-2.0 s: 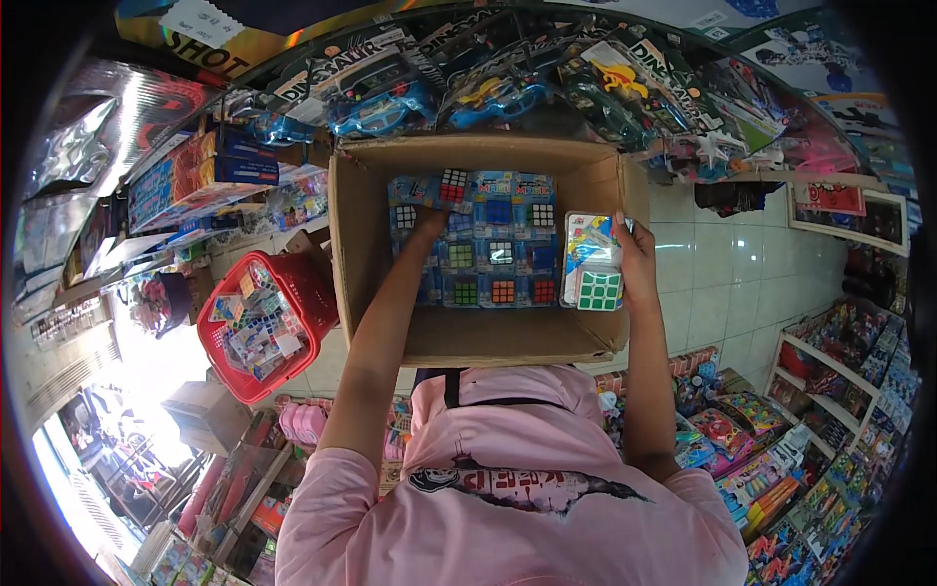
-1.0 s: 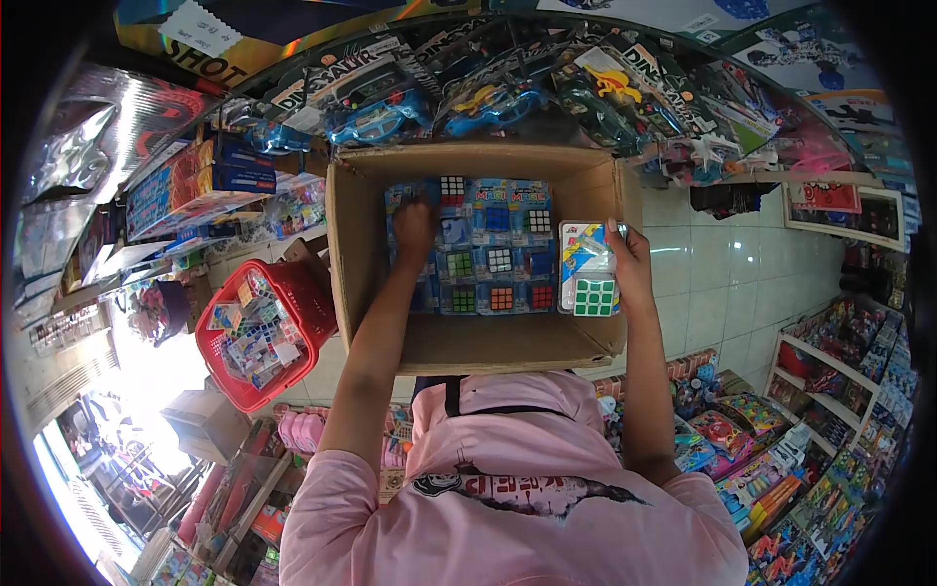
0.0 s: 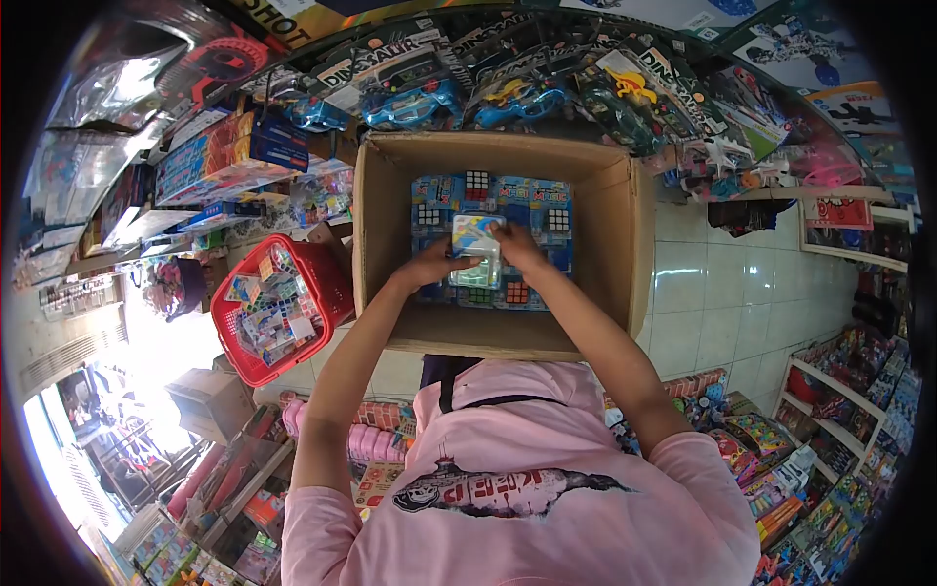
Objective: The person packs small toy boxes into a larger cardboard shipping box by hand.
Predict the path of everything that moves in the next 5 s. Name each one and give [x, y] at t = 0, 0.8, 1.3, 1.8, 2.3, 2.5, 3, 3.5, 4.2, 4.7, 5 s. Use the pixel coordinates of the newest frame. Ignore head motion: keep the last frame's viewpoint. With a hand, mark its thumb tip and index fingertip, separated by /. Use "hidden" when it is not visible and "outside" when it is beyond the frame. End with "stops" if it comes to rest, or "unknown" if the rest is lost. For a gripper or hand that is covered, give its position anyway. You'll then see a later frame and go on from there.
green-faced cube in striped pack: [476, 251] [476, 286] [468, 286] stops
red-faced cube in clear pack: hidden hidden hidden hidden hidden hidden hidden [238, 338] [193, 368] [205, 365] [199, 355]
left hand: [478, 261]/[471, 244] [470, 291]/[462, 277] [448, 266]/[443, 253] [367, 378]/[371, 381] [390, 455]/[393, 456] [370, 450]/[376, 447] [263, 408]/[268, 402] [240, 359]/[234, 345] [205, 375]/[197, 348] [202, 371]/[208, 358] [197, 363]/[202, 350]
right hand: [489, 225]/[492, 233] [484, 292]/[491, 281] [494, 255]/[503, 251] [355, 377]/[356, 370] [476, 342]/[483, 343] [483, 374]/[494, 372] [239, 379]/[249, 385] [244, 347]/[253, 343] [176, 361]/[179, 355] [250, 346]/[249, 327] [233, 331]/[233, 325]

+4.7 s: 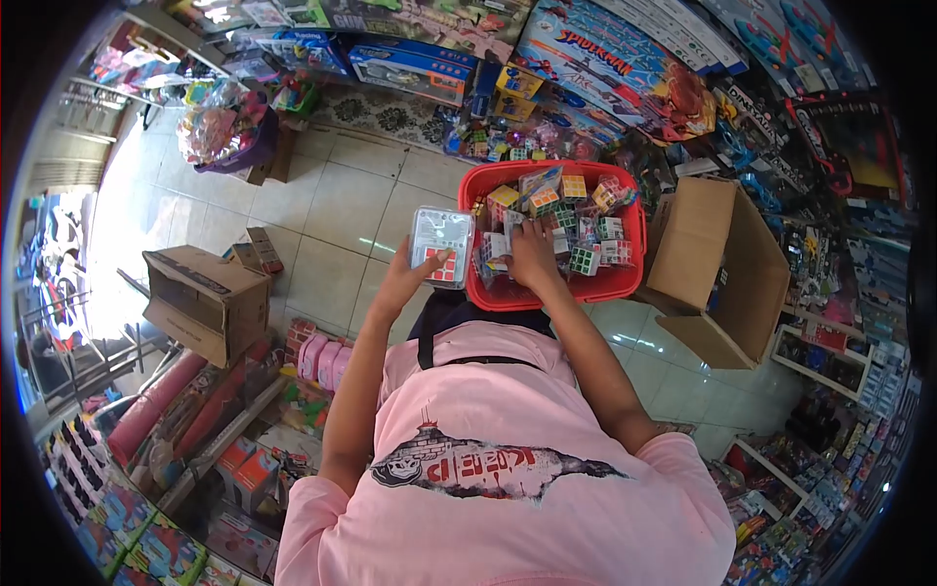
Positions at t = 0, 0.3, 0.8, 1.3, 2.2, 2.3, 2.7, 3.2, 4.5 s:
red-faced cube in clear pack: [441, 248] [436, 227] [444, 248] [448, 244] [498, 251] [524, 267] [634, 335] [668, 321] [682, 261]
green-faced cube in clear pack: [514, 226] [521, 227] [466, 258] [433, 260] [477, 269] [506, 283] [620, 342] [656, 326] [676, 271]
orange and white cube in striped pack: hidden hidden hidden [502, 256] [591, 277] [626, 303] [694, 384] [729, 378] [750, 277]
left hand: [446, 254]/[435, 239] [438, 238]/[431, 222] [450, 260]/[453, 242] [430, 263]/[433, 247] [474, 279]/[469, 253] [504, 293]/[498, 266] [621, 353]/[611, 326] [659, 334]/[648, 309] [679, 280]/[666, 266]
right hand: [502, 255]/[518, 232] [540, 228]/[543, 221] [486, 226]/[486, 221] [502, 248]/[504, 222] [580, 290]/[599, 260] [627, 305]/[640, 278] [697, 386]/[696, 371] [742, 383]/[729, 366] [749, 281]/[741, 269]

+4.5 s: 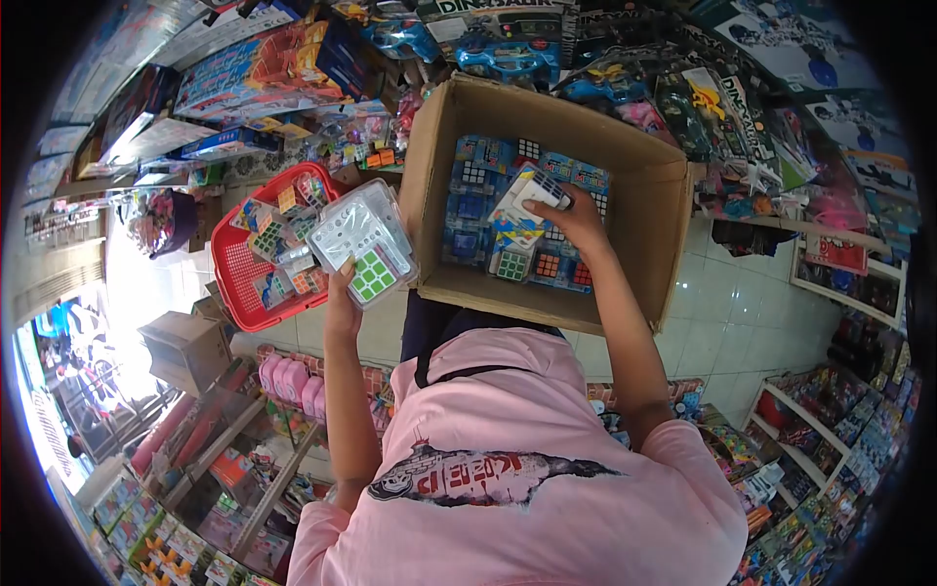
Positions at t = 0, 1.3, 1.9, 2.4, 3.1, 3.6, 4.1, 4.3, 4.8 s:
red-faced cube in clear pack: [373, 231] [360, 252] [360, 257] [367, 234] [360, 231] [355, 243] stops
green-faced cube in clear pack: [360, 249] [350, 271] [350, 275] [359, 255] [460, 182] [469, 193] stops
orange and white cube in striped pack: [529, 204] [464, 234] [461, 237] [464, 248] stops
left hand: [345, 265]/[351, 248] [337, 285]/[344, 269] [333, 288]/[345, 274] [347, 267]/[344, 245] [356, 235]/[357, 228] [347, 250]/[349, 244] [352, 250]/[355, 245] stops
right hand: [528, 210]/[541, 192] [462, 246]/[476, 251] [461, 250]/[486, 257] [452, 200]/[455, 208] [478, 192]/[485, 188] [468, 197]/[486, 203] [470, 203]/[487, 210] [465, 202]/[491, 209] [470, 200]/[483, 203]

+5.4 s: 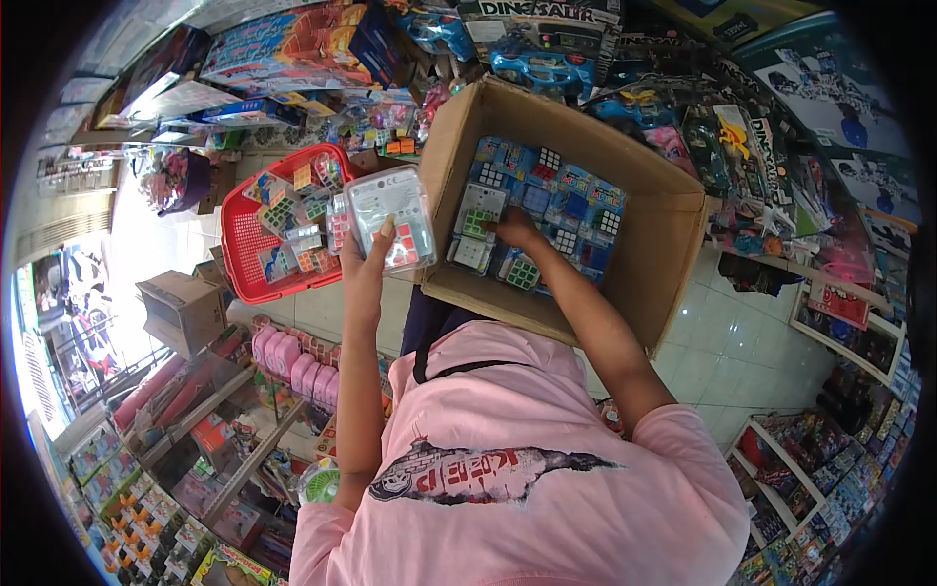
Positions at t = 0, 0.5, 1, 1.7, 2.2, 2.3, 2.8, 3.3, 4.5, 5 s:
red-faced cube in clear pack: [391, 221] [518, 172] [496, 187] [492, 186] [491, 182] [491, 182] [491, 182] hidden hidden hidden
left hand: [385, 226]/[382, 216] [523, 177]/[498, 155] [498, 191]/[485, 168] [482, 202]/[482, 174] [497, 217]/[499, 193] [473, 227]/[470, 209] [387, 318]/[384, 315] [353, 408]/[359, 411] [274, 309]/[277, 313] [198, 222]/[200, 217]
right hand: [481, 225]/[492, 225] [482, 233]/[499, 222] [490, 218]/[512, 199] [503, 216]/[513, 196] [557, 208]/[557, 198] [583, 212]/[584, 204] [402, 340]/[407, 335] [473, 358]/[480, 365] [421, 300]/[425, 302] [301, 262]/[304, 257]

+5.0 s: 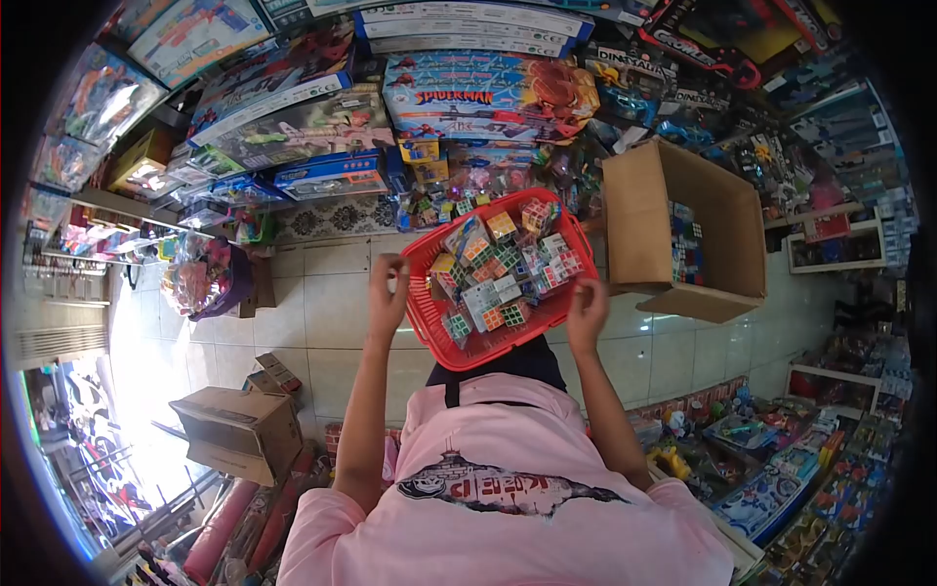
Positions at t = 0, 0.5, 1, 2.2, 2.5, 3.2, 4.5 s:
red-faced cube in striped pack: [480, 297] [483, 294] [442, 308] [407, 299] [407, 293] [430, 299] hidden
green-faced cube in striped pack: hidden hidden hidden [450, 292] [422, 304] [410, 315] [481, 303]
red and white cube in striped pack: hidden hidden hidden hidden hidden [498, 267] [560, 333]
left hand: [409, 267]/[408, 262] [475, 303]/[472, 280] [438, 322]/[431, 305] [397, 316]/[393, 304] [393, 311]/[402, 297] [405, 334]/[401, 309] [475, 321]/[469, 296]
right hand: [580, 288]/[584, 282] [508, 294]/[508, 287] [459, 274]/[459, 271] [463, 267]/[460, 265] [428, 283]/[427, 282] [486, 255]/[500, 249] [583, 305]/[563, 307]

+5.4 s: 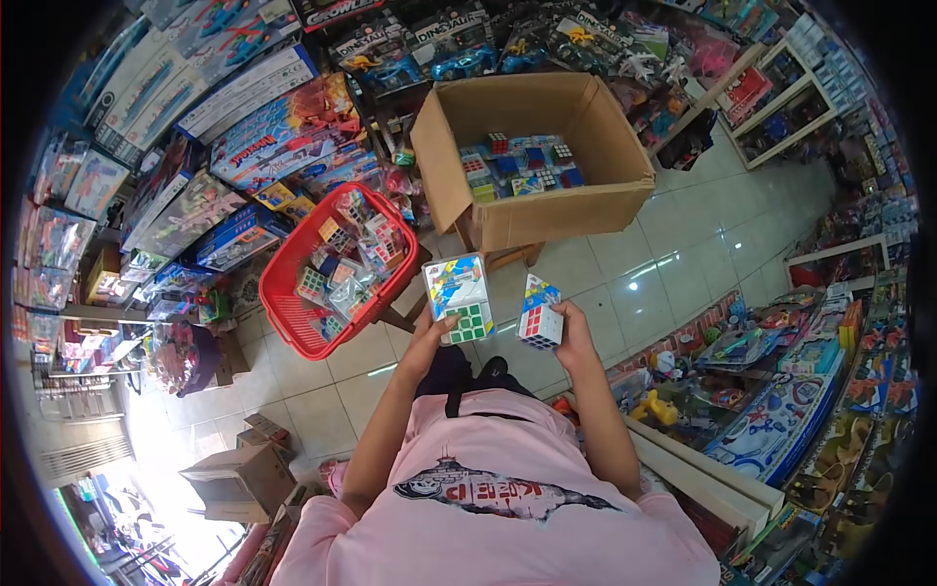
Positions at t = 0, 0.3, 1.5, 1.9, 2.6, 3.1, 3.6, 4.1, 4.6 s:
red-faced cube in striped pack: hidden hidden [477, 129] [476, 130] [487, 133] [501, 125] [500, 139] [489, 140] [491, 145]
green-faced cube in striped pack: [458, 299] [437, 258] [466, 131] [465, 132] [479, 135] [496, 129] [515, 98] [505, 150] [507, 157]
red and white cube in striped pack: [539, 312] [526, 278] [524, 170] [521, 171] [514, 172] [522, 149] [532, 119] stops
left hand: [452, 317]/[449, 295] [432, 277]/[426, 256] [464, 138]/[459, 141] [462, 138]/[458, 142] [485, 142]/[468, 141] [507, 131]/[485, 135] [499, 133]/[494, 142] [487, 135]/[482, 145] [490, 140]/[485, 147]
right hand: [555, 303]/[542, 299] [534, 257]/[521, 265] [520, 169]/[520, 171] [520, 166]/[533, 192] [516, 166]/[534, 190] [530, 109]/[523, 119] [525, 99]/[529, 106] [509, 146]/[511, 150] [510, 151]/[517, 165]

